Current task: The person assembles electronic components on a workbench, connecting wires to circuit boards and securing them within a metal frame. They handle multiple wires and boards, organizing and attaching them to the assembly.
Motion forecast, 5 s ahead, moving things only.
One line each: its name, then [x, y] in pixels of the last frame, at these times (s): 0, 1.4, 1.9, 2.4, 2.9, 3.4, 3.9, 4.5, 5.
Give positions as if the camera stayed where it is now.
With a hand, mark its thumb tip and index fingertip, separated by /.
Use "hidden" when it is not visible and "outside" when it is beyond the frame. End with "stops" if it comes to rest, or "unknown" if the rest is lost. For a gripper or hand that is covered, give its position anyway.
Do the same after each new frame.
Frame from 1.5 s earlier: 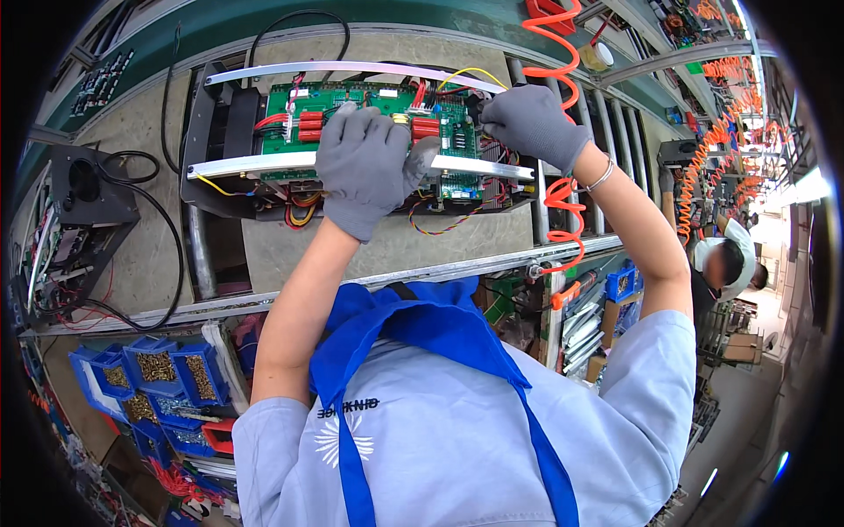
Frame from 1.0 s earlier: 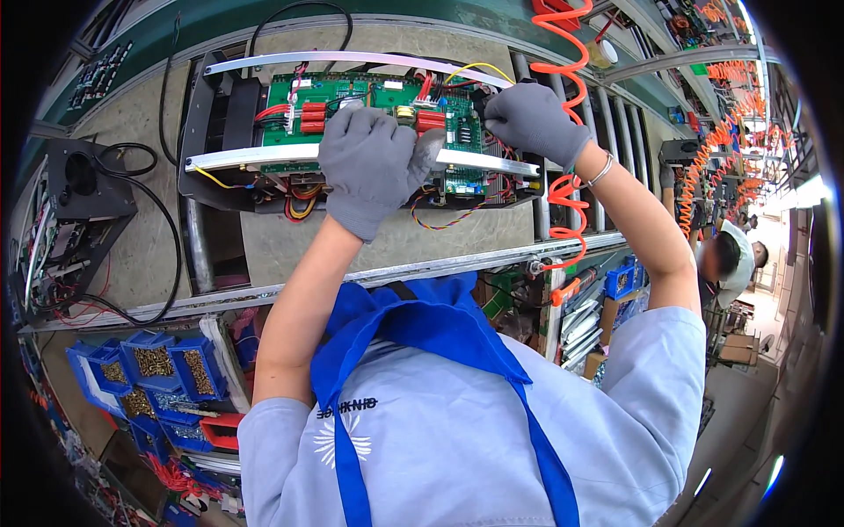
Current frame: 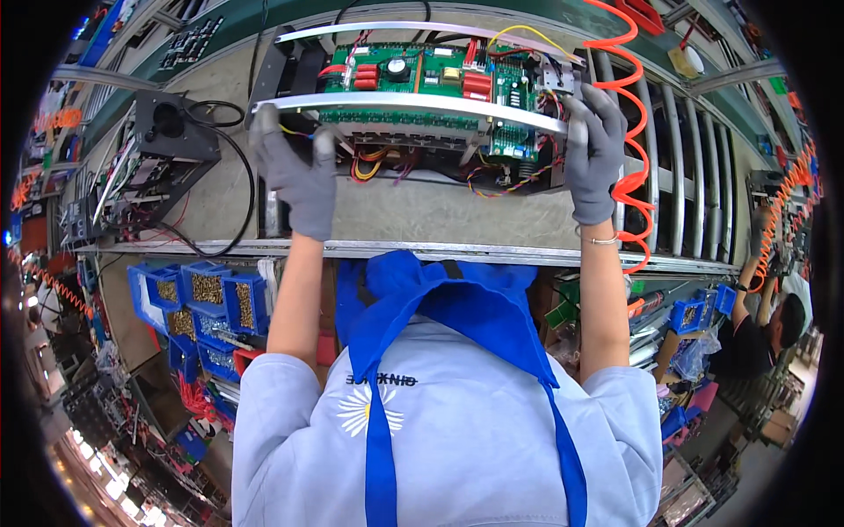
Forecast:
open electronic chassis with silver rails: [419, 105] [420, 125] stops
red wires with purple terminals: [406, 166] [420, 181] [438, 174] [422, 190] [416, 186] [422, 182] [444, 144] [435, 133] [435, 131]
left hand: [328, 130]/[271, 111] [413, 193]/[419, 210] [407, 187]/[406, 170] [417, 197]/[422, 197] [398, 208]/[405, 205] [385, 203]/[399, 211] [382, 197]/[374, 178] [376, 190]/[362, 169] [376, 189]/[362, 170]
right hand: [574, 119]/[568, 98] [437, 182]/[434, 188] [417, 192]/[409, 206] [430, 177]/[427, 177] [406, 193]/[404, 192] [401, 201]/[400, 197] [418, 152]/[429, 150] [414, 142]/[423, 134] [413, 138]/[422, 129]

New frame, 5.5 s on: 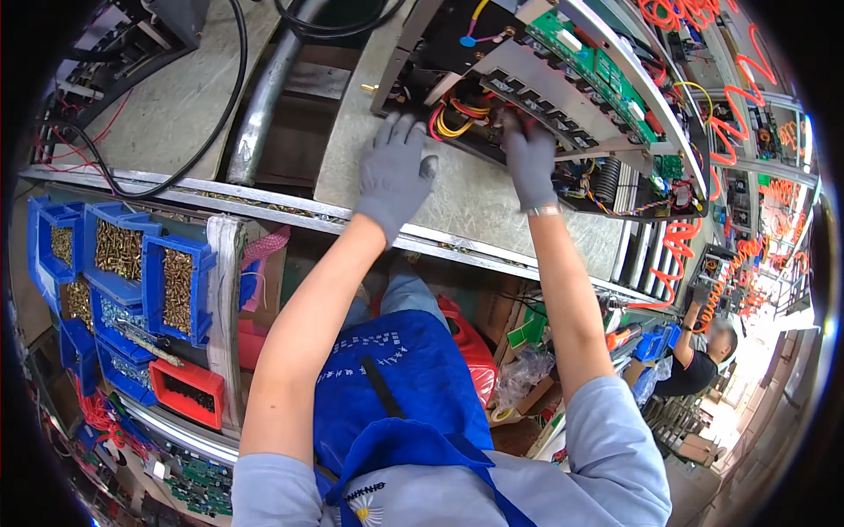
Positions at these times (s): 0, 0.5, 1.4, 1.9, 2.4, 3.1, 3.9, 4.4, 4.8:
open electronic chassis with silver rails: [541, 99] [541, 99] [541, 99] [541, 99] [541, 99] [541, 99] [541, 99] [541, 99] [546, 79]
red wires with purple terminals: [515, 137] [518, 164] [527, 125] [507, 114] [527, 160] [515, 117] [507, 121] hidden hidden
left hand: [429, 160]/[419, 129] [467, 175]/[473, 179] [420, 149]/[417, 124] [419, 147]/[414, 126] [478, 171]/[481, 175] [453, 168]/[452, 137] [443, 173]/[449, 136] [323, 220]/[313, 200] [300, 172]/[294, 166]
right hand: [505, 114]/[502, 116] [503, 164]/[484, 158] [503, 120]/[508, 114] [492, 112]/[504, 111] [517, 156]/[501, 146] [497, 125]/[501, 121] [493, 131]/[498, 124] [658, 269]/[674, 253] [701, 171]/[719, 164]

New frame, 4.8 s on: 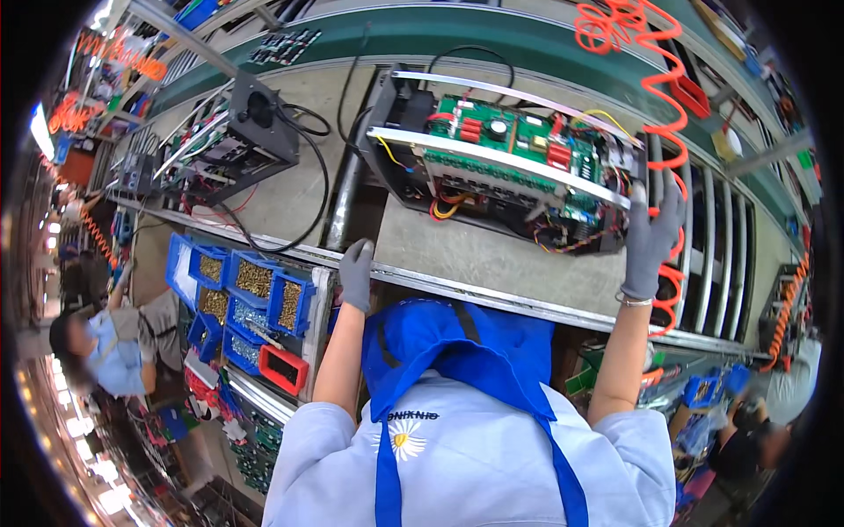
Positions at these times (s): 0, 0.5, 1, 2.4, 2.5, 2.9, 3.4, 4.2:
open electronic chassis with silver rails: [501, 161] [525, 165] [513, 167] [423, 132] [418, 140] [365, 133] [353, 130] [354, 115]
black power cable: [351, 119] [386, 131] outside [327, 88] stops
left hand: [367, 244]/[367, 240] [372, 146]/[385, 147] [434, 4]/[430, 14] [299, 112]/[293, 83] [329, 150]/[328, 109] [305, 149]/[293, 132] [296, 142]/[276, 135] [306, 133]/[280, 130]
right hand: [637, 188]/[666, 172] [653, 198]/[662, 189] [645, 198]/[650, 190] [497, 185]/[494, 151] [486, 181]/[481, 150] [407, 141]/[403, 120] [392, 94]/[383, 88] [396, 80]/[382, 78]

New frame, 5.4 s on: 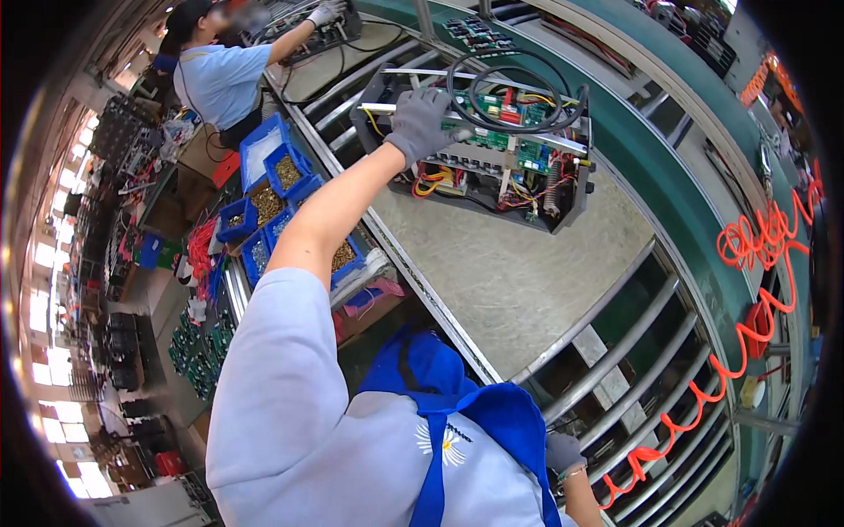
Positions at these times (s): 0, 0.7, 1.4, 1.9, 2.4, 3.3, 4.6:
open electronic chassis with silver rails: [475, 148] [436, 107] [407, 69] [387, 64] stops
open electronic chassis with green circuit board: outside outside outside outside outside outside [683, 505]
left hand: [470, 132]/[451, 103] [415, 100]/[408, 78] [429, 57]/[418, 33] [503, 216]/[489, 185] [550, 283]/[553, 245] [567, 365]/[584, 337] [555, 371]/[570, 344]
right hand: [534, 446]/[541, 442] [504, 334]/[508, 326] [499, 339]/[504, 345] [512, 371]/[514, 372] [575, 522]/outside outside [682, 519]/outside

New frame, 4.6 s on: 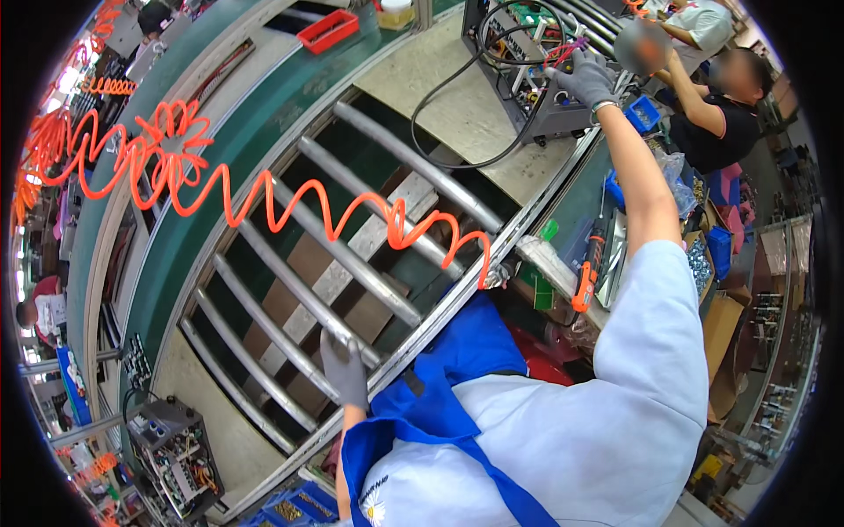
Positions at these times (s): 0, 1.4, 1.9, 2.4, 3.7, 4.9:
open electronic chassis with green circuit board: [534, 69] [325, 268] [230, 371] [242, 370] [221, 420] [243, 373]
small black cap nut: hidden hidden hidden hidden [122, 349] [193, 200]
left hand: [353, 343]/[325, 332] [327, 352]/[317, 336] [305, 453]/[262, 449] [274, 443]/[249, 452] [224, 461]/[203, 469] [225, 444]/[222, 456]
right hand: [546, 72]/[567, 55] [583, 245]/[586, 225] [285, 310]/[289, 289] [268, 255]/[275, 245] [249, 402]/[233, 389] [207, 194]/[199, 185]

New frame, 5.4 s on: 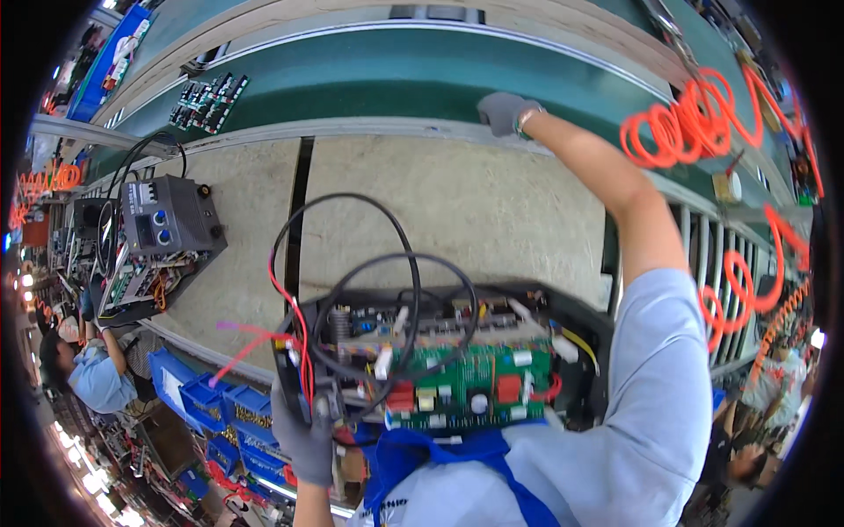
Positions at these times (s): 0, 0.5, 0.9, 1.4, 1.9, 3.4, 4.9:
open electronic chassis with green circuit board: [442, 369] [463, 357] [446, 346] [447, 337] [451, 348] [457, 374] [457, 374]
black power cable: [389, 303] [389, 303] [389, 303] [389, 303] [389, 303] [358, 411] [348, 398]
small black cap nut: [542, 137] [598, 280] [619, 423] [613, 429] [609, 439] hidden hidden
left hand: [323, 396]/[282, 372] [304, 372]/[281, 360] [294, 362]/[277, 357] [299, 358]/[275, 351] [303, 360]/[279, 350] [352, 474]/[353, 452] unknown
right hand: [499, 123]/[489, 119] [609, 232]/[594, 209] [605, 398]/[601, 376] [596, 399]/[598, 375] [618, 390]/[604, 364] [505, 496]/[515, 437] [354, 436]/[394, 290]

